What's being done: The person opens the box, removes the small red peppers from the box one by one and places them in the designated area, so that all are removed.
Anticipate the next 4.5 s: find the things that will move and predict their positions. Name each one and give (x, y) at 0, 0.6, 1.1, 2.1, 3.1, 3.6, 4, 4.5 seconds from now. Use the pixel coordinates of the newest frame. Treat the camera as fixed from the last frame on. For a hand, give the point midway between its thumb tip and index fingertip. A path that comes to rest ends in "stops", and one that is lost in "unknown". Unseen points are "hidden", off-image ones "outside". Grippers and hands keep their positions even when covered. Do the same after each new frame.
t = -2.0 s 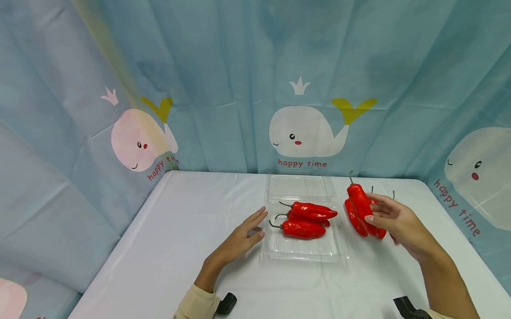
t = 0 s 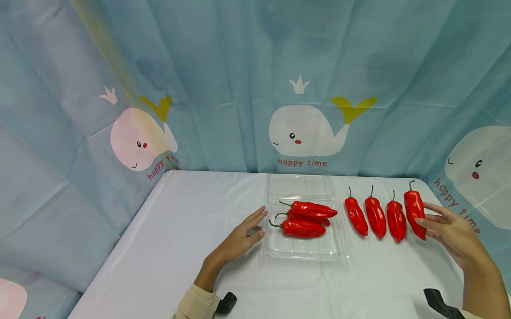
red pepper: (415, 213) (417, 219) (417, 221) stops
right hand: (420, 208) (424, 216) (425, 219) (426, 220) (417, 204) (397, 202) (385, 201) (371, 201)

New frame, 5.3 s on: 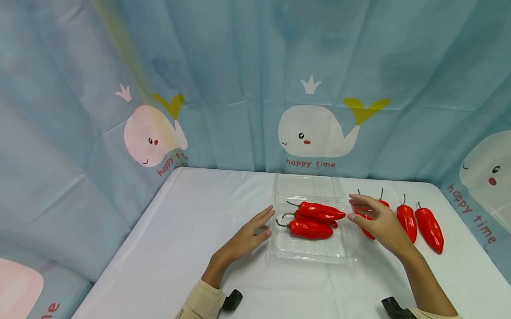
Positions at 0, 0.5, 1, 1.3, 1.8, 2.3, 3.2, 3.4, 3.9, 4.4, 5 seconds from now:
red pepper: (321, 211) (321, 211) (321, 211) (321, 211) (319, 211) (318, 214) (317, 215) (319, 215) (328, 216) (341, 221) (356, 232)
right hand: (347, 207) (329, 210) (320, 212) (316, 212) (316, 212) (313, 215) (314, 214) (315, 213) (326, 211) (339, 214) (356, 223)

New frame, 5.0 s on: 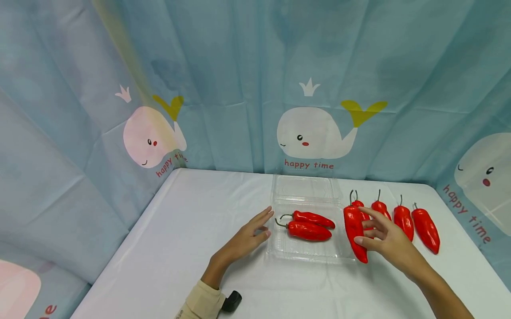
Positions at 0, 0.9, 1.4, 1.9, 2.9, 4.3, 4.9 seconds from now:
red pepper: (354, 232) (373, 252) (376, 264) (380, 269) stops
right hand: (354, 224) (373, 243) (375, 254) (376, 260) (377, 265) (374, 241) (357, 234)

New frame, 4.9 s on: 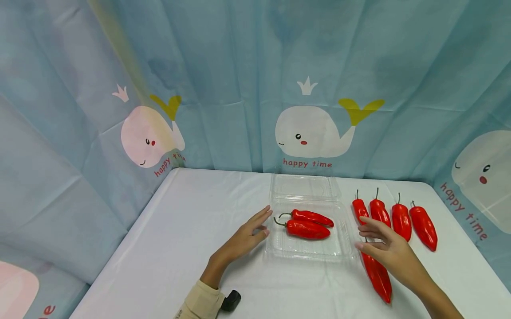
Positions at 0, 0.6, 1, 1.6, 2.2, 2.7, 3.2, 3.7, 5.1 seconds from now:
red pepper: (307, 229) (307, 229) (307, 229) (307, 229) (307, 229) (306, 231) (304, 234) (301, 237) (306, 232)
right hand: (355, 232) (337, 227) (328, 225) (314, 225) (306, 227) (303, 228) (299, 230) (297, 233) (303, 231)

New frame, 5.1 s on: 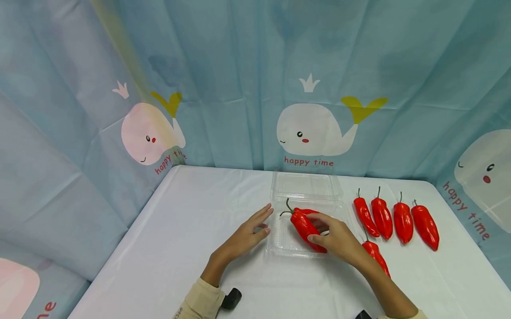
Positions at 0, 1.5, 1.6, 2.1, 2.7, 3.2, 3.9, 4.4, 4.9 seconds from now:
red pepper: (307, 230) (340, 223) (342, 225) (357, 231) (375, 239) (387, 249) (397, 262) (401, 272) (404, 277)
right hand: (304, 229) (339, 218) (342, 219) (358, 225) (376, 231) (389, 240) (397, 255) (403, 267) (406, 273)

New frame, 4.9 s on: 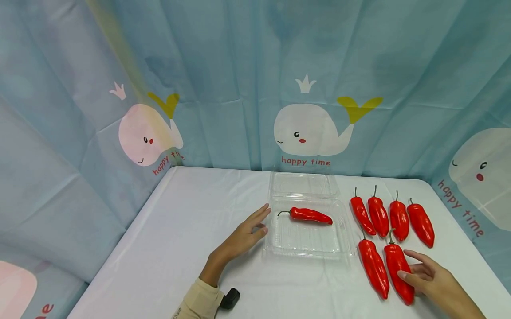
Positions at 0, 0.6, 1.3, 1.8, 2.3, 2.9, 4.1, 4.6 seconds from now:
right hand: (403, 270) (404, 269) (399, 251) (387, 233) (369, 226) (346, 218) (313, 216) (306, 216)

